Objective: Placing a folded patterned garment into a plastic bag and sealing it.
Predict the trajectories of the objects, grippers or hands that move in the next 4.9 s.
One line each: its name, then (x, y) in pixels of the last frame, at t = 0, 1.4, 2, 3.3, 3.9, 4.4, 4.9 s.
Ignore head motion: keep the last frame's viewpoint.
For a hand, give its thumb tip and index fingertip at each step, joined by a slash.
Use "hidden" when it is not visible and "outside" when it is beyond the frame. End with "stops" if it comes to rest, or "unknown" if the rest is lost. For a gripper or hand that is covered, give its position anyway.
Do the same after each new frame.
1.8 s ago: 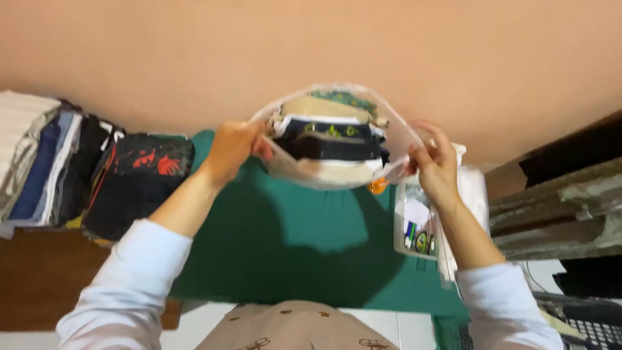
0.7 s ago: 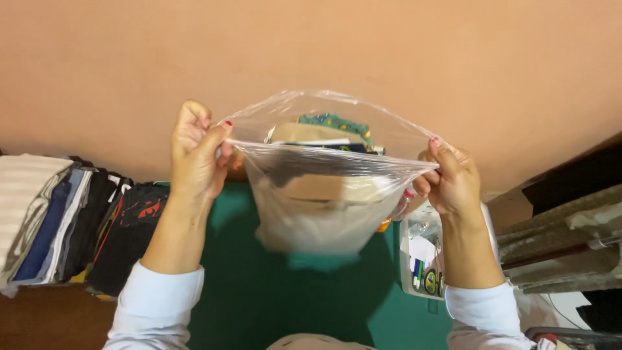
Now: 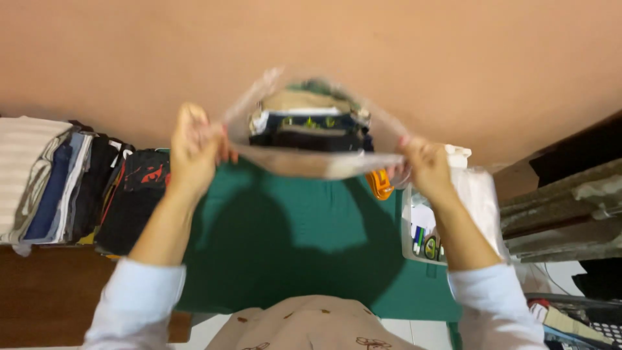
clear plastic bag of folded clothes: (311, 128) (304, 231) (294, 226) (278, 231) (277, 234) stops
left hand: (223, 126)/(205, 125) (309, 216)/(295, 187) (313, 277)/(287, 231) (240, 295)/(211, 262) (207, 269)/(208, 269) (185, 241)/(190, 244) (190, 220)/(191, 223)
right hand: (403, 139)/(395, 158) (288, 213)/(298, 185) (300, 233)/(329, 198) (284, 307)/(298, 277) (355, 191)/(351, 182) (349, 268)/(373, 237) (361, 244)/(377, 224)

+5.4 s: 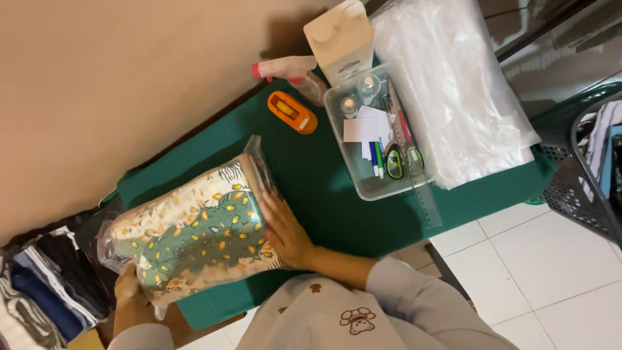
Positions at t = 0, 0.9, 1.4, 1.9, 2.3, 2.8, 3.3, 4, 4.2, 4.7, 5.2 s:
clear plastic bag of folded clothes: (194, 233) (203, 237) (212, 224) (199, 198) (169, 224) (168, 218) (177, 211) (129, 241) (127, 237) (119, 244) (123, 237)
small clear bottle with silver sprayer: (350, 106) (350, 106) (350, 106) hidden hidden hidden hidden (316, 85) (307, 99) (265, 247) (235, 225)
left hand: (134, 261)/(141, 255) (160, 276)/(169, 274) (200, 287)/(207, 284) (252, 252)/(263, 245) (254, 286)/(265, 269) (220, 300)/(217, 295) (238, 303)/(239, 303) (232, 305)/(218, 298) (199, 289)/(189, 277) (171, 265)/(169, 259) (179, 268)/(170, 264)
right hand: (266, 230)/(262, 200) (243, 201)/(237, 178) (254, 224)/(270, 193) (203, 177)/(202, 143) (250, 287)/(208, 259) (275, 255)/(270, 257) (305, 225)/(298, 218) (294, 106)/(302, 91) (282, 118)/(286, 103) (248, 271)/(235, 256) (214, 243)/(205, 233)

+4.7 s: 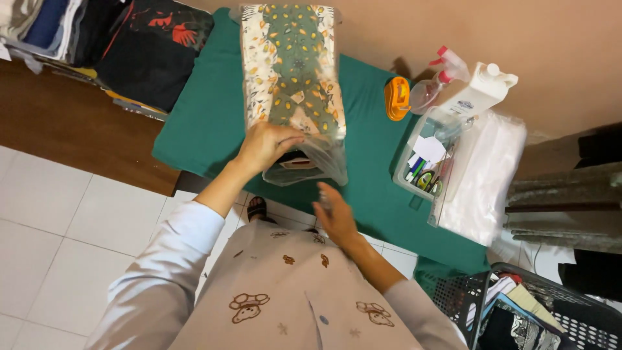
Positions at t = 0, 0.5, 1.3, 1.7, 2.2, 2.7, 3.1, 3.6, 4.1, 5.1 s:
clear plastic bag of folded clothes: (292, 83) (294, 81) (293, 74) (288, 78) (284, 78) (288, 79) (288, 71) (292, 70) (288, 69) (295, 98)
small clear bottle with silver sprayer: (324, 199) (317, 163) (313, 166) (311, 174) (320, 166) (322, 169) (319, 163) (326, 154) (325, 165) (321, 195)
left hand: (300, 140)/(302, 135) (292, 147)/(287, 137) (281, 143)/(299, 123) (286, 123)/(283, 117) (280, 133)/(290, 128) (292, 148)/(293, 138) (298, 131)/(302, 127) (295, 159)/(295, 160) (271, 128)/(271, 127) (288, 167)/(293, 162)
right hand: (317, 204)/(324, 183) (309, 159)/(314, 145) (308, 168)/(311, 155) (306, 172)/(308, 159) (313, 169)/(317, 156) (317, 167)/(322, 158) (307, 168)/(317, 146) (325, 141)/(330, 136) (326, 136)/(341, 122) (312, 192)/(318, 178)

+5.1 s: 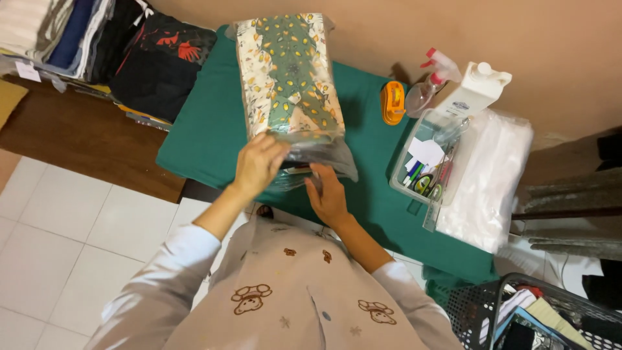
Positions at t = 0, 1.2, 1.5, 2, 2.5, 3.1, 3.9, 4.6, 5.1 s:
clear plastic bag of folded clothes: (290, 89) (290, 95) (292, 94) (293, 103) (292, 106) (298, 106) (299, 127) (299, 115) (300, 113)
small clear bottle with silver sprayer: (316, 181) (434, 143) (432, 138) (425, 128) stops
left hand: (283, 154)/(287, 147) (293, 190)/(289, 192) (287, 201)/(286, 201) (275, 196)/(249, 185) (244, 200)/(243, 201) (253, 185)/(253, 183) (293, 92)/(276, 59) (277, 211)/(250, 160) (248, 197)/(243, 200)
right hand: (308, 179)/(313, 164) (426, 140)/(435, 130) (430, 137)/(439, 126) (371, 198)/(372, 155) (363, 184)/(360, 181) (359, 177)/(370, 169) (293, 114)/(321, 94) (345, 217)/(360, 161) (372, 194)/(373, 190)

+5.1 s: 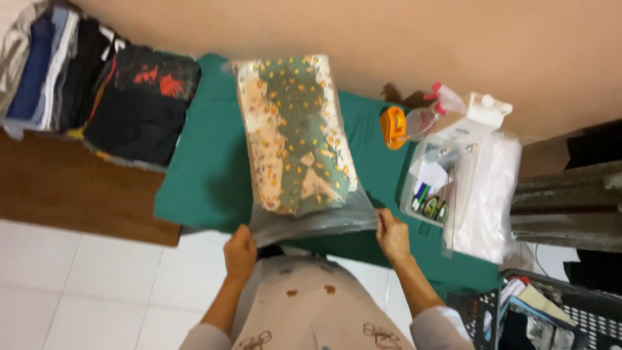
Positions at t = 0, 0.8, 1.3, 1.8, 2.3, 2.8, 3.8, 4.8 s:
clear plastic bag of folded clothes: (296, 141) (292, 137) (292, 136) (291, 137) (290, 137) stops
left hand: (252, 235)/(248, 239) (292, 222)/(296, 220) (301, 232)/(301, 230) (307, 225)/(310, 222) (306, 228)/(311, 220) (304, 222)/(308, 217) (299, 217)/(302, 215) (248, 234)/(241, 230)
right hand: (379, 216)/(379, 213) (343, 219)/(339, 220) (327, 257)/(326, 240) (309, 219)/(307, 219) (308, 221)/(310, 226) (307, 223)/(309, 226) (331, 240)/(333, 229) (307, 215)/(309, 218)

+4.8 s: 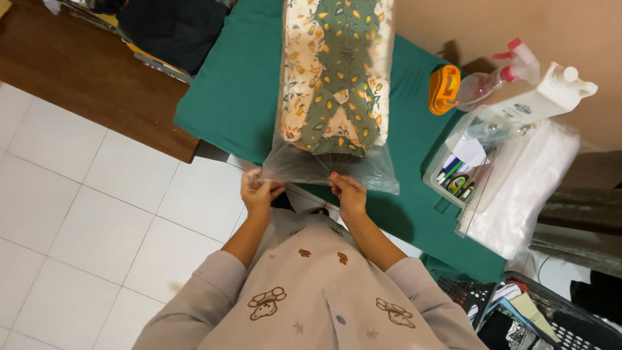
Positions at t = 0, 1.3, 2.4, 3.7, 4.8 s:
transparent ruler: (482, 192) (482, 192) (526, 189) (331, 174) (324, 194)
left hand: (270, 178)/(264, 173) (322, 173)/(325, 174) (327, 177)/(329, 178) stops
right hand: (335, 175)/(335, 179) (334, 174)/(332, 175) (507, 231)/(517, 225) (357, 182)/(342, 172) (340, 177)/(338, 169)

